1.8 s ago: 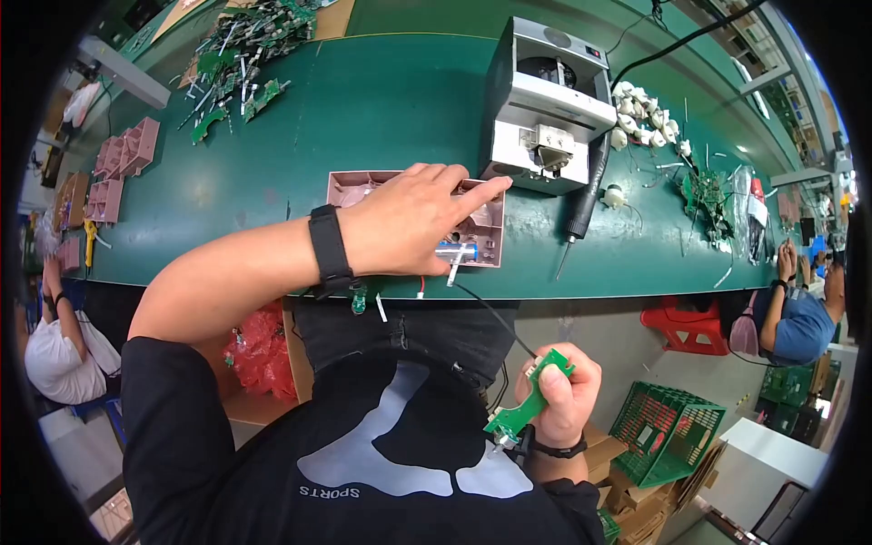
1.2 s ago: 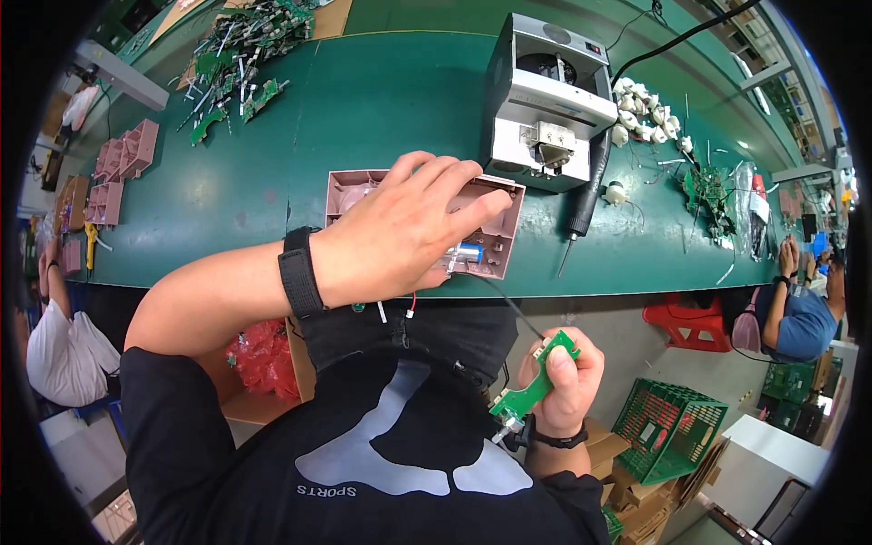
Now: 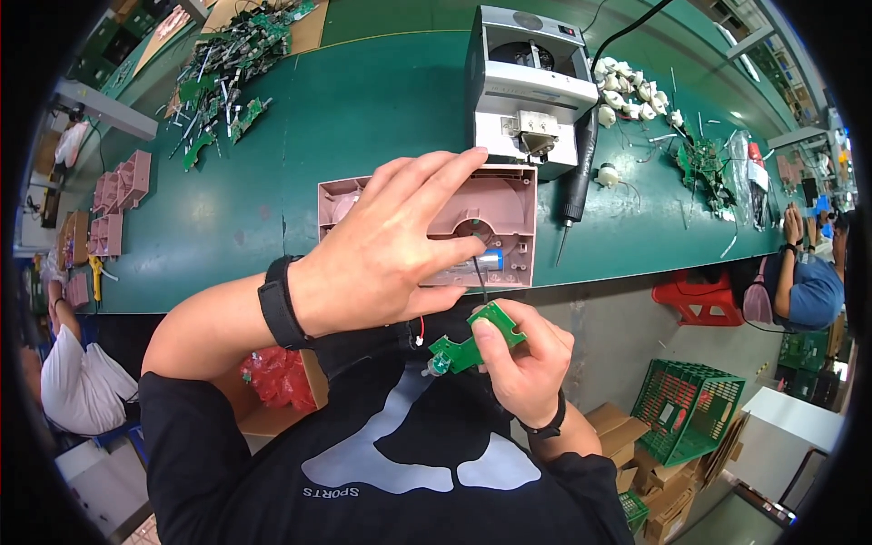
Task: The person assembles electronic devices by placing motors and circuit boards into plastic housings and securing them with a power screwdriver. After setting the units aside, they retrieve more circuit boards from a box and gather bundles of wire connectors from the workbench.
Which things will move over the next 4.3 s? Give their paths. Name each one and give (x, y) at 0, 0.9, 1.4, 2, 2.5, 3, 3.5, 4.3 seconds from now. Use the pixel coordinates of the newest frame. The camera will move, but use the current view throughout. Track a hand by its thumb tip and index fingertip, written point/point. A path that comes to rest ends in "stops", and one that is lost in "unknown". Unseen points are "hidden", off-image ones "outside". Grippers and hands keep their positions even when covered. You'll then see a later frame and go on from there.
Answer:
pink plastic housing: (484, 228) (488, 257) (475, 229) (455, 209) stops
green circuit board with wire: (473, 343) (484, 361) (474, 307) (479, 270) (479, 270) (479, 270) (479, 270) (483, 261)
small motor with white cap: (608, 174) (608, 174) (608, 174) (608, 174) (623, 182) (440, 308) (477, 342) (522, 221)
left hand: (438, 286)/(474, 243) (429, 318)/(465, 282) (446, 279)/(469, 251) (428, 257)/(443, 231) (418, 275)/(438, 220) (446, 332)/(453, 281) (473, 364)/(473, 315) (478, 307)/(479, 283)
right hand: (479, 320)/(486, 307) (511, 305)/(522, 286) (479, 285)/(473, 288) (590, 215)/(591, 208) (612, 193)/(625, 176) (450, 344)/(458, 293) (475, 360)/(491, 325) (533, 237)/(539, 206)

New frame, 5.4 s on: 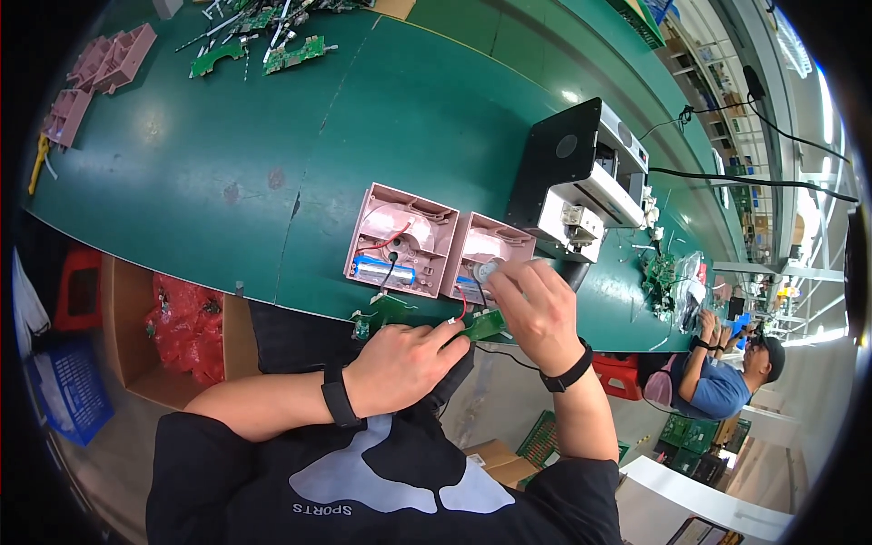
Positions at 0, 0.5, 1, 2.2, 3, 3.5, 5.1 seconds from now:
green circuit board with wire: (386, 312) (386, 312) (386, 312) (386, 312) (386, 312) (386, 302) (401, 334)
small motor with white cap: hidden hidden (603, 242) (406, 378) (286, 231) (399, 251) (402, 250)
left hand: (441, 358)/(456, 345) (432, 362)/(448, 345) (428, 395)/(441, 380) (399, 397)/(420, 358) (284, 244)/(282, 202) (390, 262)/(400, 235) (400, 260)/(407, 238)
right hand: (502, 289)/(498, 279) (582, 250)/(583, 244) (597, 245)/(612, 233) (452, 376)/(449, 365) (413, 274)/(411, 260) (342, 337)/(348, 312) (395, 352)/(410, 371)

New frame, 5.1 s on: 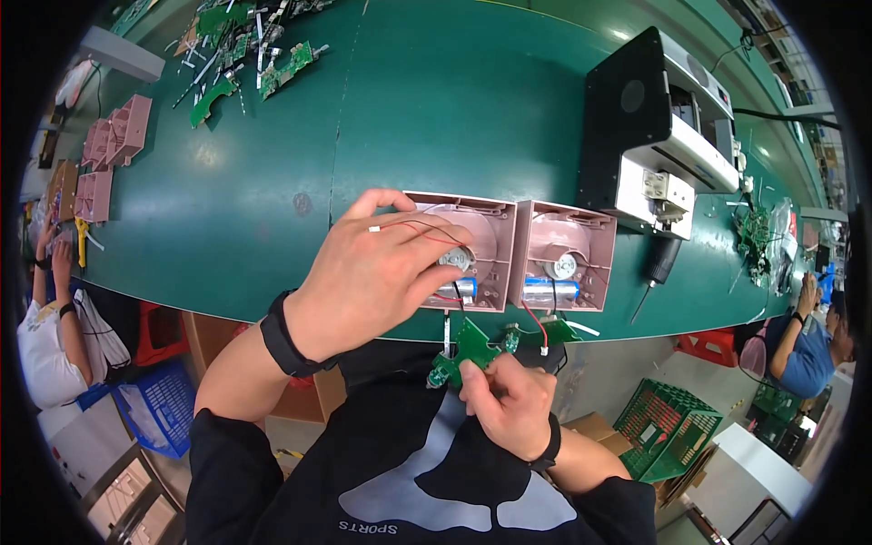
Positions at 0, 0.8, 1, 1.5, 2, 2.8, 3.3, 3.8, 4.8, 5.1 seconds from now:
small motor with white cap: (455, 259) (461, 258) (467, 265) (471, 260) stops
black power screwdriver: (661, 256) (661, 256) (671, 243) (812, 386) hidden (742, 411) (745, 394) (828, 373) (713, 408) hidden
left hand: (454, 271)/(458, 245) (447, 255)/(419, 159) (461, 263)/(428, 175) (467, 258)/(436, 167) (467, 253)/(444, 160) (467, 259)/(448, 173) (467, 253)/(449, 165) (469, 256)/(451, 171) stops
right hand: (464, 367)/(482, 385) (690, 199)/(693, 202) (678, 184)/(680, 186) (820, 280)/(816, 259) (824, 191)/(809, 176) (738, 277)/(738, 248) (740, 274)/(736, 254) (827, 210)/(809, 191) (694, 244)/(684, 232) unknown

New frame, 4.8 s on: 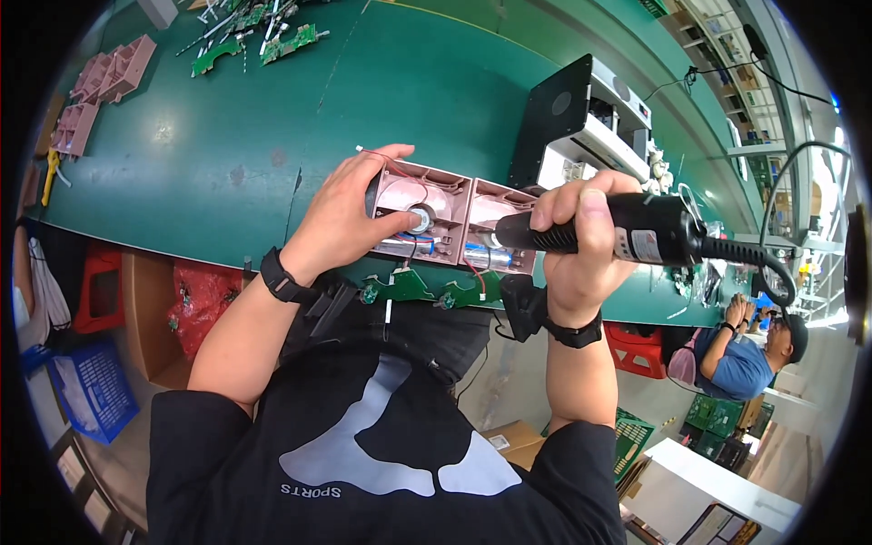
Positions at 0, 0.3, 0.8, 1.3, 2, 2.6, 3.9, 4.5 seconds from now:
black power screwdriver: (602, 229) (715, 243) (670, 269) (547, 215) (697, 243) (642, 272) (712, 276) (606, 216)
left hand: (410, 221)/(407, 150) (408, 222)/(407, 151) (411, 221)/(409, 151) (415, 221)/(410, 155) (392, 252)/(392, 145) (384, 268)/(393, 155) (387, 268)/(397, 155) unknown
right hand: (593, 191)/(587, 188) (755, 218)/(739, 201) (729, 248)/(699, 210) (535, 176)/(536, 155) (732, 209)/(720, 195) (736, 271)/(687, 213) (767, 261)/(746, 238) (624, 185)/(623, 176)

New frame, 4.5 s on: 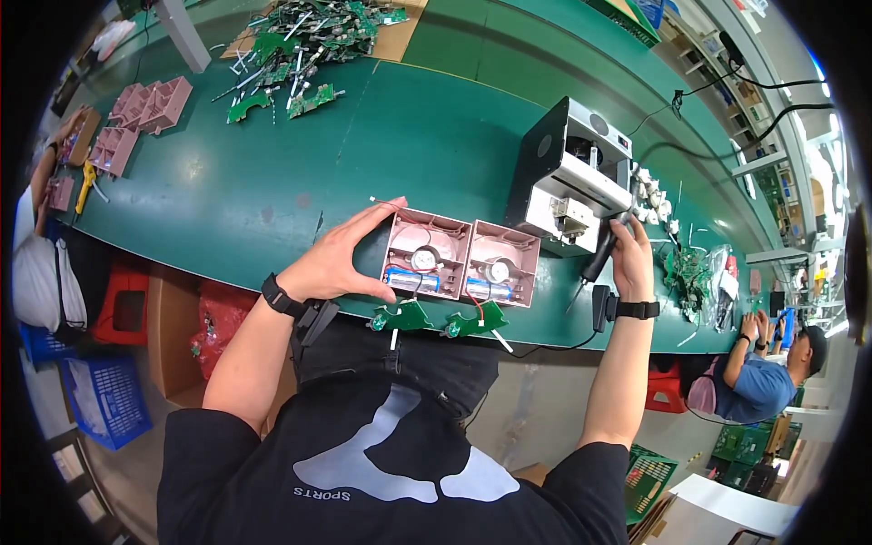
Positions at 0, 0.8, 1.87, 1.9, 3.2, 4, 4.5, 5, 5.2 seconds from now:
pink plastic housing: (500, 264) (503, 251) (500, 50) (502, 46) (673, 156) stops
pink plastic housing: (426, 253) (425, 245) (449, 41) (454, 39) (657, 128) stops
green circuit board with wire: (476, 322) (460, 323) (490, 87) (492, 82) (679, 159) stops
green circuit board with wire: (402, 316) (402, 310) (440, 74) (444, 69) (666, 167) stops
small motor with white cap: (424, 259) (425, 253) (452, 48) (457, 45) hidden hidden hidden hidden hidden
pink plastic housing: (166, 104) (166, 104) (166, 104) (166, 104) (166, 104) (187, 105) (321, 205) (470, 273) (477, 268)
pink plastic housing: (136, 105) (136, 105) (136, 105) (136, 105) (136, 105) (154, 95) (273, 138) (404, 221) (404, 221)
right hand: (619, 217)/(619, 209) (461, 268)/(477, 279) (481, 56)/(492, 58) (486, 51)/(497, 53) (399, 328)/(421, 328) (404, 321)/(415, 326) (389, 308)/(401, 289) (481, 308)/(501, 281) (494, 296)/(515, 270)

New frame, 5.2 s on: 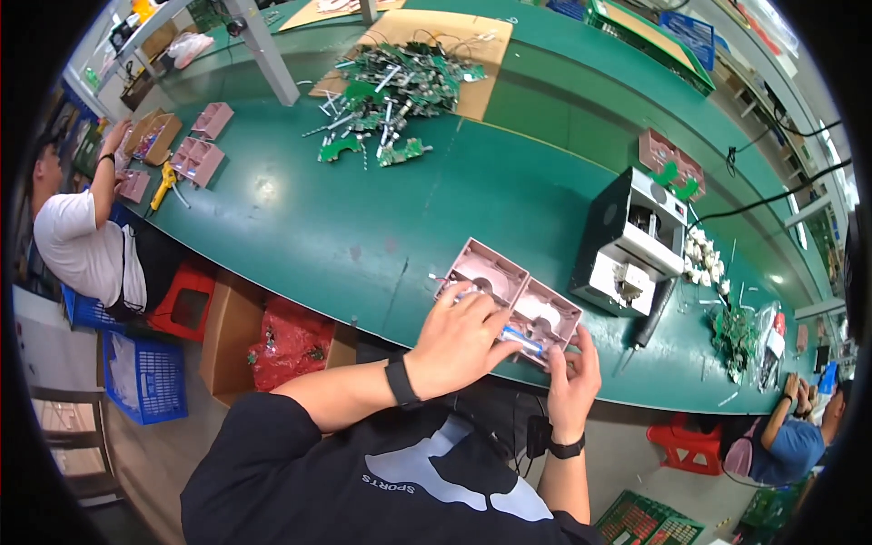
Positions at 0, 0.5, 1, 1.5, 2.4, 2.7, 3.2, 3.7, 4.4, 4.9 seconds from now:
pink plastic housing: (542, 323) (539, 323) (541, 324) (540, 321) (539, 322) (539, 322) (539, 322) (546, 333) (554, 329) (561, 328)
green circuit board with wire: (339, 147) (340, 147) (393, 149) (392, 160) (421, 234) (400, 256) (397, 269) stops
green circuit board with wire: (402, 151) (402, 151) (413, 146) (432, 133) (636, 371) (637, 440) (632, 441) (603, 445) (586, 443) (567, 412)
left hand: (507, 323)/(499, 316) (334, 156)/(328, 137) (400, 154)/(392, 145) (423, 162)/(396, 157) (406, 238)/(411, 220) (384, 239)/(411, 212) (397, 286)/(439, 229) (511, 345)/(567, 292) (523, 354)/(567, 295) (514, 367)/(557, 340)
right hand: (554, 349)/(576, 327) (576, 381)/(600, 363) (532, 361)/(554, 337) (538, 349)/(560, 322) (665, 377)/(651, 357) (686, 450)/(665, 422) (686, 460)/(661, 422) (641, 480)/(636, 435) (621, 479)/(616, 432) (593, 441)/(589, 400)

